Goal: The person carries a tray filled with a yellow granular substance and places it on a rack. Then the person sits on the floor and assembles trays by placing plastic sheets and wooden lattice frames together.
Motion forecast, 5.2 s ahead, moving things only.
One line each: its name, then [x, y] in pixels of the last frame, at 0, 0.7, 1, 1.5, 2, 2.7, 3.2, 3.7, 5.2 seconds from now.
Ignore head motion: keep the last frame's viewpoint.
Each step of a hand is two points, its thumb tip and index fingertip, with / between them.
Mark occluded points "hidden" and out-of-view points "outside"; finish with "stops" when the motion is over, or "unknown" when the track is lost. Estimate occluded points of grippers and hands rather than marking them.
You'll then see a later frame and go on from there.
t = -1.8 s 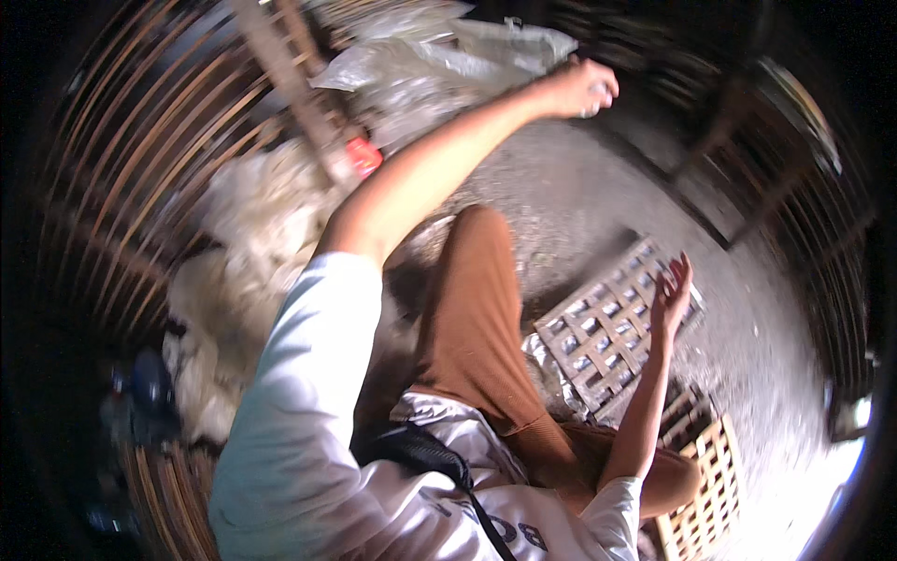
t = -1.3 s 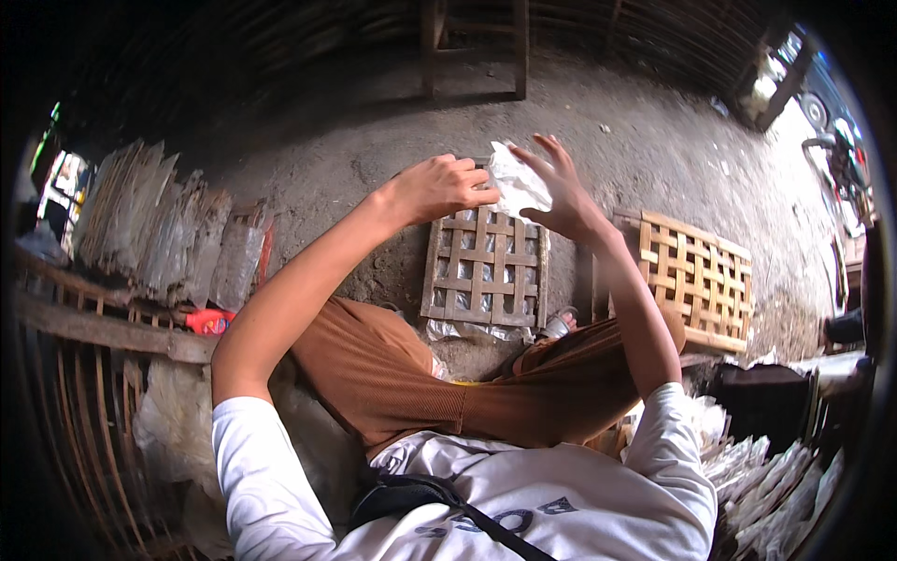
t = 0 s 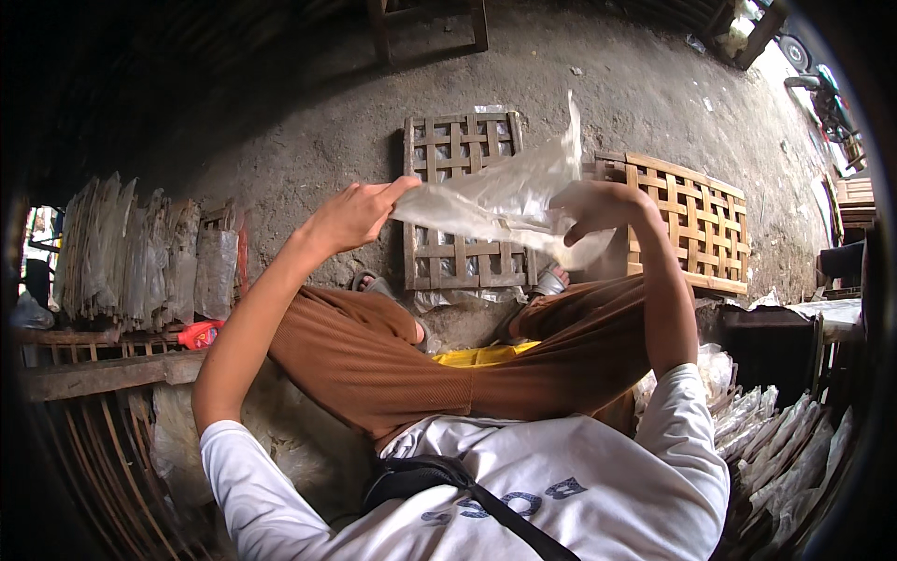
whitish translucent plastic sheet: [505, 199] [486, 191] [466, 158] [464, 139] [469, 167] [458, 174] [457, 174] [460, 187] [467, 198]
left hand: [383, 198]/[408, 175] [389, 128]/[392, 126] [387, 98]/[388, 99] [394, 173]/[399, 161] [375, 143]/[377, 143] [399, 130]/[403, 130] [421, 188]/[400, 173] [420, 225]/[419, 207] [480, 190]/[479, 169]
right hand: [567, 228]/[554, 201] [544, 122]/[535, 109] [519, 98]/[512, 86] [501, 169]/[504, 158] [534, 157]/[520, 148] [496, 126]/[503, 115] [510, 185]/[524, 183] [505, 236]/[515, 234] [644, 250]/[633, 259]

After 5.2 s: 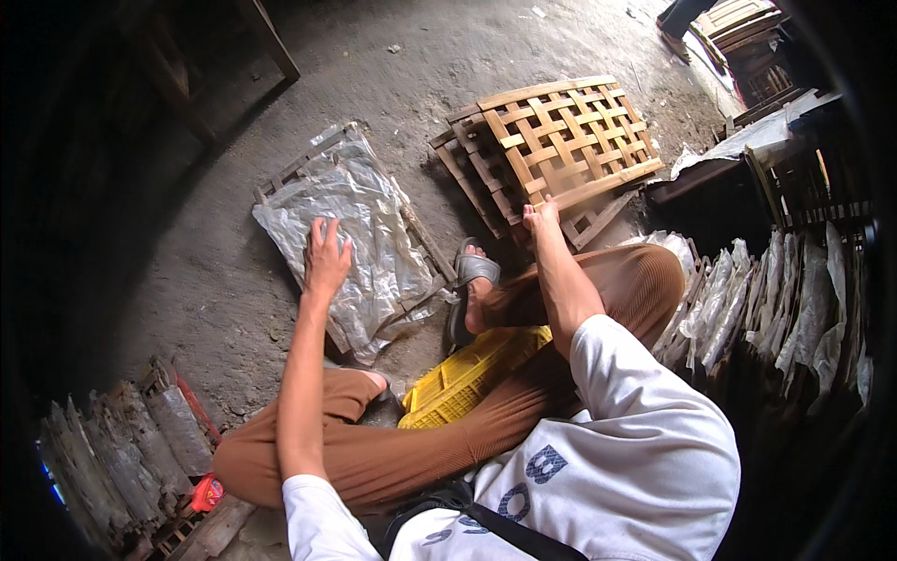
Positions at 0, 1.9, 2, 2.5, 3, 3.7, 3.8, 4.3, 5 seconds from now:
light tan wooden lattice frame: [572, 140] [156, 294] [171, 282] [288, 221] [331, 240] [340, 244] [341, 245] [351, 256] [351, 256]
left hand: [345, 243]/[332, 223] [179, 345]/[151, 307] [173, 383]/[140, 319] [238, 342]/[242, 269] [301, 313]/[296, 309] [324, 318]/[305, 310] [325, 319]/[306, 310] [250, 380]/[235, 345] outside
right hand: [543, 193]/[535, 206] [254, 351]/[252, 315] [296, 219]/[304, 203] [393, 206]/[383, 220] [416, 224]/[423, 235] [415, 250]/[421, 226] [417, 250]/[423, 227] [423, 269]/[422, 250] [432, 278]/[424, 252]

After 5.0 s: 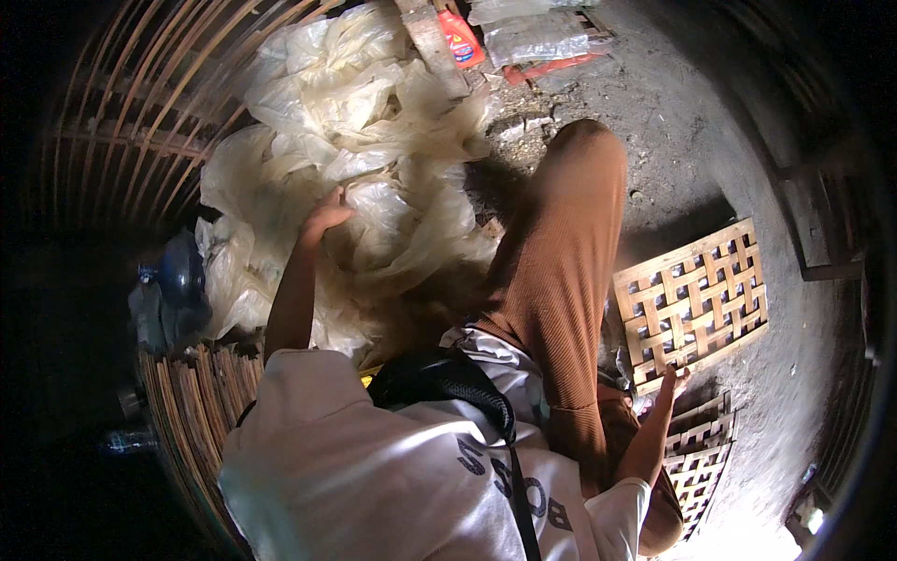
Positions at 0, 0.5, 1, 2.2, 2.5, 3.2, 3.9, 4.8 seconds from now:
yellowish translucent plastic sheet: [376, 217] [362, 226] [368, 222] [746, 107] [810, 275] [835, 321] [741, 318] [673, 341]
left hand: [349, 214]/[340, 196] [389, 266]/[381, 251] [351, 235]/[338, 228] [798, 108]/[813, 99] [844, 257]/[852, 256] [826, 270]/[826, 267] [724, 278]/[726, 260] [680, 318]/[693, 327]
right hand: [669, 366]/[685, 364] [663, 362]/[677, 361] [669, 366]/[674, 370] [746, 299]/[772, 299] [775, 314]/[811, 336] unknown

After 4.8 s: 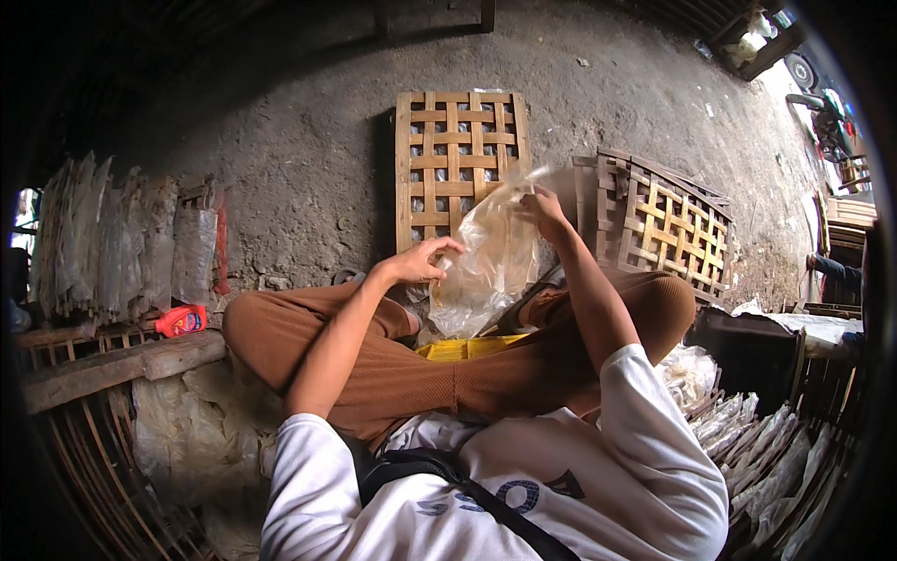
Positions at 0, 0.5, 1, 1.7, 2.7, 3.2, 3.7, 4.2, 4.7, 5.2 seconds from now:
yellowish translucent plastic sheet: [491, 252] [484, 241] [469, 213] [463, 181] [458, 184] [462, 187] [467, 182] stops
brown wooden lattice frame: [676, 231] [676, 231] [676, 231] [676, 231] [676, 231] [676, 231] [676, 231] [672, 231] [688, 226] [680, 81]
left hand: [446, 269]/[462, 254] [473, 205]/[464, 196] [417, 175]/[415, 169] [405, 106]/[396, 101] [406, 206]/[401, 208] [413, 209]/[409, 210] [426, 201]/[420, 181] [474, 209]/[486, 181] [509, 168]/[506, 147] [650, 152]/[632, 132]
right hand: [522, 197]/[519, 194] [510, 211]/[499, 205] [522, 199]/[520, 203] [513, 128]/[515, 128] [518, 215]/[523, 213] [517, 206]/[519, 207] [532, 205]/[538, 198] [614, 223]/[625, 230] [667, 237]/[663, 241] [674, 198]/[682, 190]

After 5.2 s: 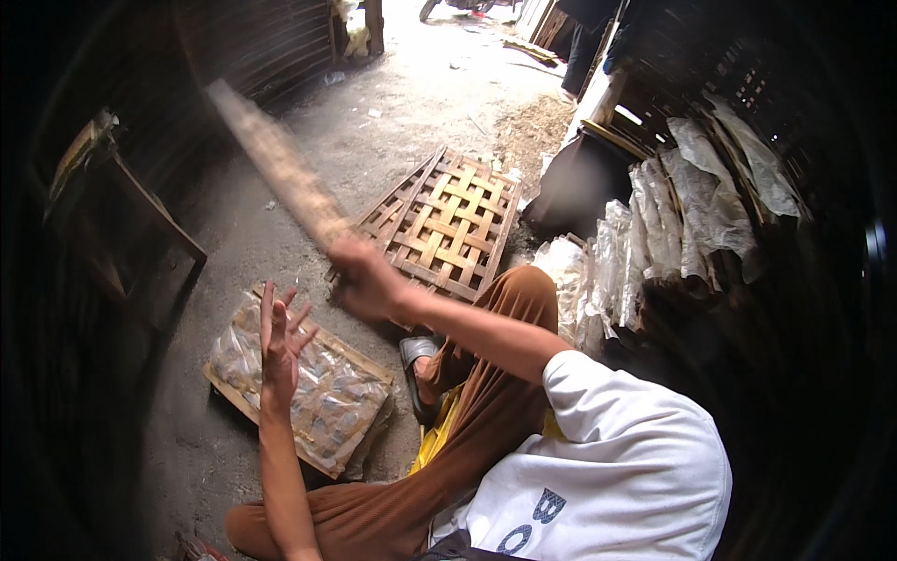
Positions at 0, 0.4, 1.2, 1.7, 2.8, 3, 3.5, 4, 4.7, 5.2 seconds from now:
brown wooden lattice frame: [287, 175] [208, 351] [296, 378] [296, 386] stops
brown lattice frame with yellow slats: [455, 222] [455, 222] [455, 222] [455, 222] [455, 222] [449, 226] [447, 221] [419, 194] [422, 233] [412, 246]
left hand: [277, 307]/[278, 285] [254, 391]/[244, 366] [294, 452]/[284, 454] [297, 450]/[275, 449] [305, 444]/[281, 438] [310, 420]/[290, 415] [317, 426]/[290, 420] [319, 423]/[296, 407] outside unknown
right hand: [347, 275]/[339, 268] [312, 403]/[296, 385] [335, 346]/[351, 348] [334, 363]/[338, 353] [375, 302]/[392, 283] [451, 282]/[474, 287] [461, 280]/[478, 294] [412, 224]/[419, 222] [377, 328]/[381, 322] [369, 339]/[371, 334]

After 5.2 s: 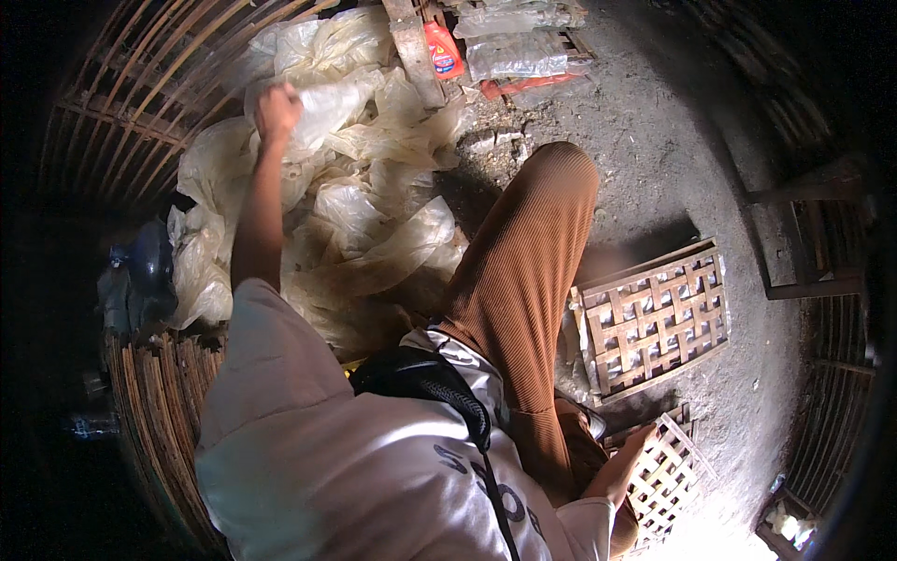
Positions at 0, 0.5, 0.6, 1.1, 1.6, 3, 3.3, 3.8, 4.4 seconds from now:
clear crinkled plastic sheet: [320, 109] outside [599, 2] [854, 338] [800, 362] [720, 321] [701, 321] [690, 323] [684, 316]
left hand: [305, 85]/[301, 88] outside unknown
right hand: [664, 421]/[663, 423] [715, 391]/[720, 387] [729, 379]/[736, 375] [792, 382]/[832, 411] [781, 393]/[792, 394] [677, 373]/[687, 368] [658, 378]/[667, 373] [655, 377]/[658, 372] [706, 355]/[704, 360]

